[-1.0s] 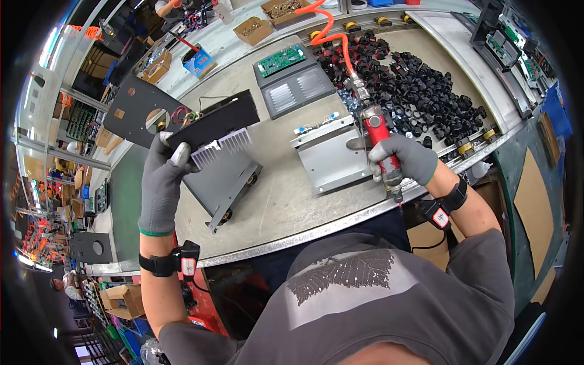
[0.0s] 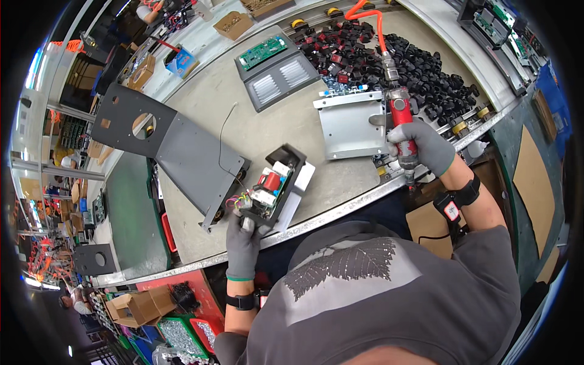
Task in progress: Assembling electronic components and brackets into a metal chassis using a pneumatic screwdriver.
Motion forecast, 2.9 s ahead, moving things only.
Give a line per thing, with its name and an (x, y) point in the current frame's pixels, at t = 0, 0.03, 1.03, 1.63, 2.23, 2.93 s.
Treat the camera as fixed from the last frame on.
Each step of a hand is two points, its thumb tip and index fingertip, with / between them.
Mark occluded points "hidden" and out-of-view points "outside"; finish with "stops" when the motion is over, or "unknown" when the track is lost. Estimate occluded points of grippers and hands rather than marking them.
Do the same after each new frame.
black electronic module with silver heatsink: (278, 189) (276, 193) (282, 184) (273, 179) (276, 177) (283, 173)
red pneumatic screwdriver: (402, 123) (402, 123) (385, 128) (379, 129) (378, 130) (378, 116)
silver sheet-metal bracket: (352, 126) (352, 126) (334, 123) (327, 124) (327, 127) (318, 111)
left hand: (250, 221)/(248, 202) (249, 223)/(247, 205) (293, 227)/(282, 217) (298, 210)/(284, 200) (300, 222)/(281, 203) (285, 207)/(286, 182)
right hand: (396, 135)/(376, 125) (396, 136)/(376, 126) (378, 143)/(359, 132) (371, 142)/(353, 133) (370, 145)/(352, 136) (360, 136)/(343, 120)

